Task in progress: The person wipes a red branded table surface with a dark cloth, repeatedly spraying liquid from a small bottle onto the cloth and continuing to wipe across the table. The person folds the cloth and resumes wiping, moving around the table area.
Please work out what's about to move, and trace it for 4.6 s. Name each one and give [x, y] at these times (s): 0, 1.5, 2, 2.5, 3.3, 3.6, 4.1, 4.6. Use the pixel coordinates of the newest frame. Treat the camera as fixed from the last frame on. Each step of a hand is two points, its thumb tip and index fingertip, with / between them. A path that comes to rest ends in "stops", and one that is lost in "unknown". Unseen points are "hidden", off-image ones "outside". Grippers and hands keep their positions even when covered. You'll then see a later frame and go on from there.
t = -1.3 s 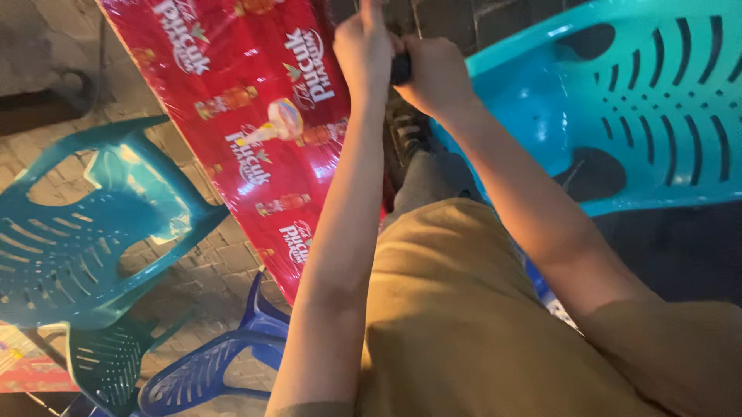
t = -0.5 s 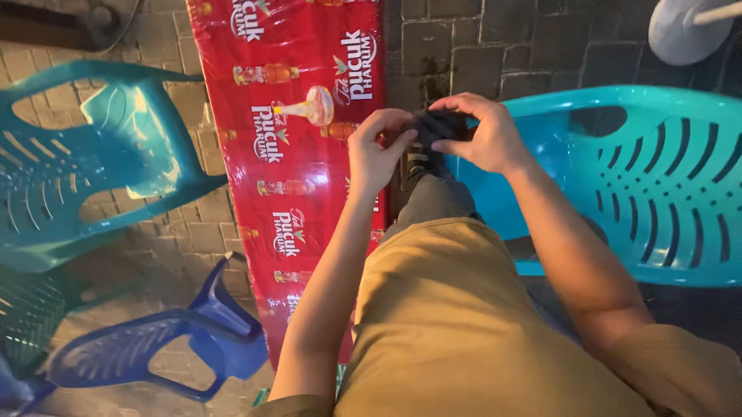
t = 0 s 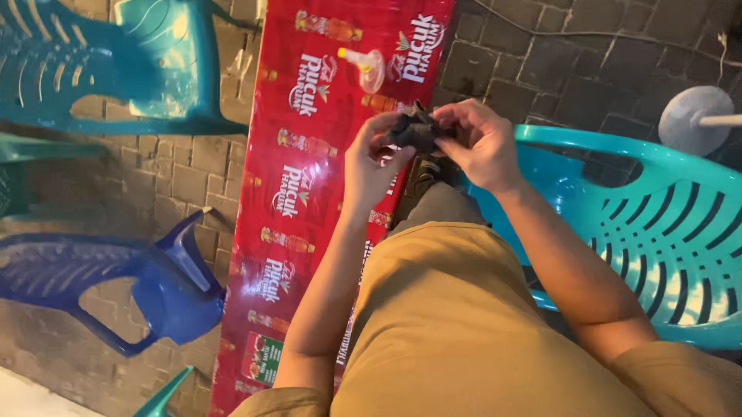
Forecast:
dark gray cloth: [415, 131] [319, 245] [303, 174] [327, 167] [265, 149] [380, 156] [277, 135] [352, 144]
left hand: [409, 149]/[396, 115] [304, 249]/[300, 247] [320, 217]/[312, 204] [346, 190]/[340, 187] [296, 183]/[286, 181] [324, 173]/[312, 171] [313, 165]/[292, 168] [337, 159]/[315, 162]
right hand: [436, 141]/[436, 114] [325, 226]/[315, 224] [350, 174]/[336, 171] [337, 185]/[319, 175] [266, 153]/[257, 143] [387, 174]/[370, 162] [277, 132]/[280, 123] [357, 171]/[340, 152]

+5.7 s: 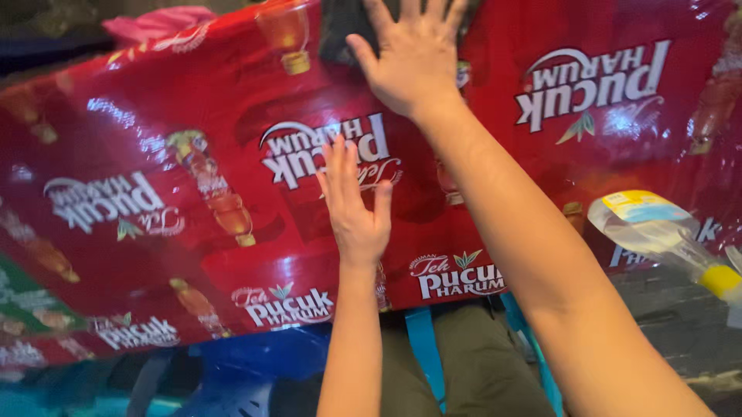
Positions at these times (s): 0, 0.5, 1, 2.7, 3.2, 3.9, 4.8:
dark gray cloth: [388, 25] [439, 231] [462, 95] hidden [478, 261] [428, 267] [357, 275]
left hand: [385, 183]/[351, 150] [419, 241]/[393, 208] [448, 202]/[427, 168] [480, 205]/[456, 154] [463, 253]/[448, 213] [373, 230]/[358, 209] [341, 320]/[343, 296]
right hand: [362, 57]/[370, 4] [418, 257]/[421, 227] [434, 141]/[447, 94] [462, 38]/[475, 73] [439, 281]/[447, 263] unknown

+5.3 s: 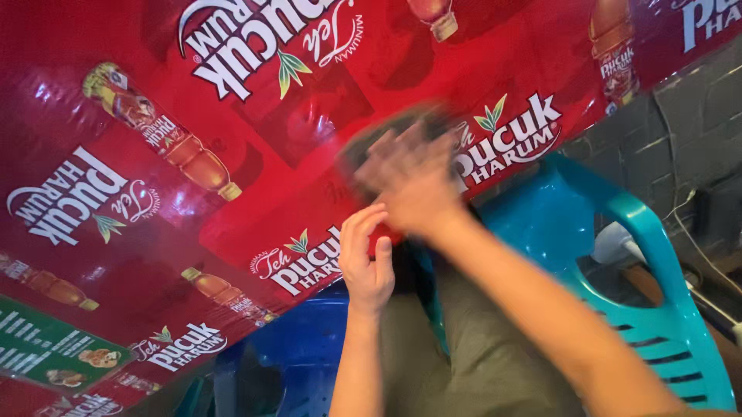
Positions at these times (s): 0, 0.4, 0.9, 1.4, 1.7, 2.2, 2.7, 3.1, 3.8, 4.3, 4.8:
dark gray cloth: [400, 151] [517, 108] [318, 167] [430, 102] [286, 219] [267, 235] [214, 36] [330, 120] [270, 61] [129, 49] outside
left hand: [388, 233]/[384, 215] [399, 235]/[394, 216] [341, 225]/[315, 206] [320, 233]/[276, 216] [291, 259]/[259, 244] [257, 284]/[229, 273] [257, 256]/[220, 234] [234, 222]/[194, 210] [177, 154]/[141, 137] [154, 151]/[140, 136] [135, 106]/[128, 84]
right hand: [389, 188]/[378, 158] [466, 159]/[477, 116] [311, 212]/[280, 187] [417, 153]/[391, 119] [314, 255]/[281, 262] [286, 273]/[249, 269] [168, 65]/[180, 35] [331, 177]/[301, 148] [277, 119]/[245, 86] [144, 130]/[81, 80] outside

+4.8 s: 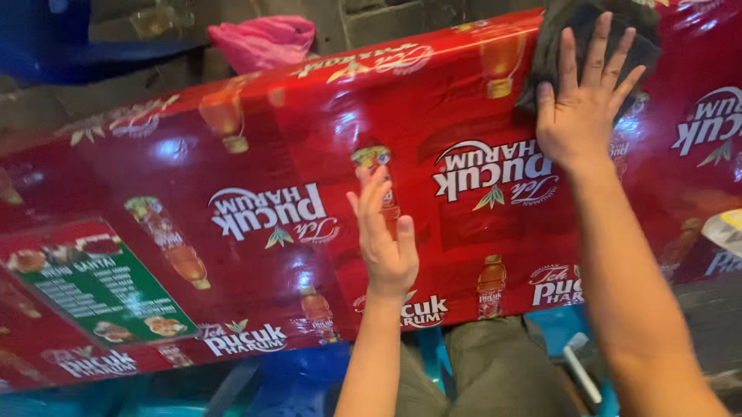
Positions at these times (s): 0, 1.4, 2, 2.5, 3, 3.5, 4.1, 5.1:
dark gray cloth: [594, 49] [127, 134] [190, 105] [238, 269] [222, 220] [232, 147] [332, 228] [358, 229]
left hand: [405, 215]/[388, 183] [185, 278]/[180, 253] [225, 290]/[223, 264] [188, 358]/[206, 322] [211, 382]/[225, 350] [231, 369]/[253, 340] [257, 342]/[275, 323] [287, 315]/[306, 298]
right hand: [539, 84]/[563, 27] [110, 170]/[95, 133] [212, 154]/[169, 112] [263, 302]/[228, 303] [245, 258]/[215, 233] [260, 186]/[217, 154] [352, 269]/[319, 252] [304, 127]/[303, 106]

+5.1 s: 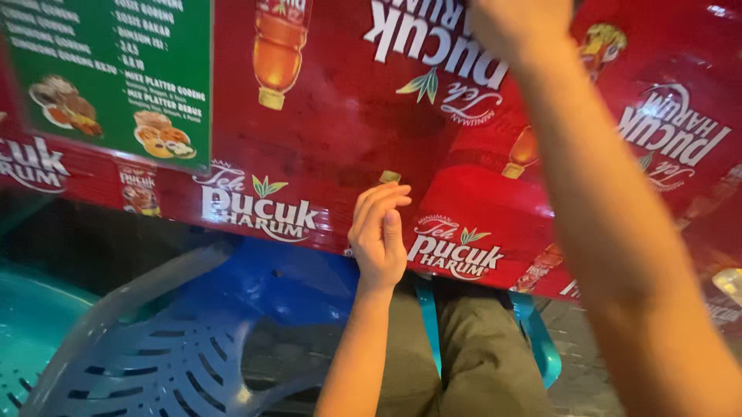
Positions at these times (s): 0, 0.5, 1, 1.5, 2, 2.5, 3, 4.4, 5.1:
dark gray cloth: [447, 159] [458, 166] [358, 169] outside outside [286, 132] outside [628, 184] [634, 252]
left hand: [393, 207]/[405, 199] [400, 192]/[411, 191] [369, 178]/[386, 171] [397, 126]/[402, 109] [451, 111]/[416, 47] [294, 167]/[252, 147] [274, 218]/[259, 197] [505, 289]/[486, 226] [542, 313]/[541, 252]
right hand: [468, 13]/outside [444, 211]/[436, 179] [363, 212]/[352, 183] outside [533, 36]/outside [296, 183]/[249, 154] [301, 32]/outside [555, 192]/[594, 165] [584, 232]/[636, 229]

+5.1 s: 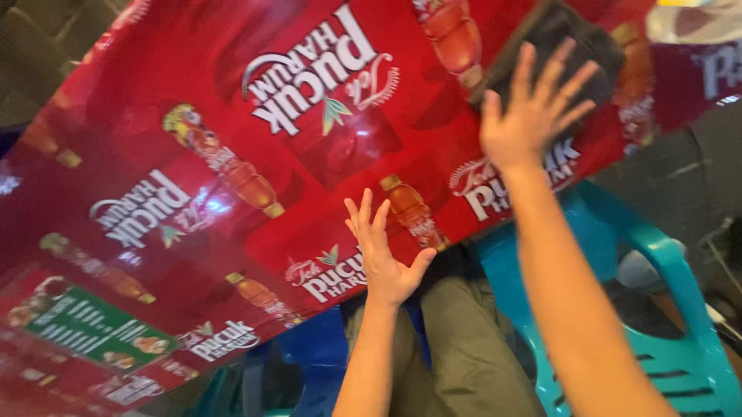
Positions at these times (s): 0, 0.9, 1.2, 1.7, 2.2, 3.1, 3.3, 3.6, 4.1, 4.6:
dark gray cloth: [551, 67] [226, 1] [234, 122] [388, 163] [583, 155] [495, 216] [370, 369] outside outside outside
clear spray bottle with yellow nozzle: [693, 21] [693, 21] [693, 21] [693, 21] [693, 21] [535, 143] [426, 256] outside outside outside
left hand: [436, 249]/[384, 200] [271, 206]/[251, 174] [255, 224]/[249, 210] [393, 173]/[355, 156] [600, 150]/[566, 100] [496, 221]/[462, 188] [357, 374]/[326, 338] outside outside outside
right hand: [482, 105]/[517, 49] [226, 77]/[208, 34] [268, 155]/[228, 140] [407, 136]/[385, 127] [661, 148]/[710, 94] [557, 215]/[583, 153] [447, 359]/[421, 341] outside outside outside

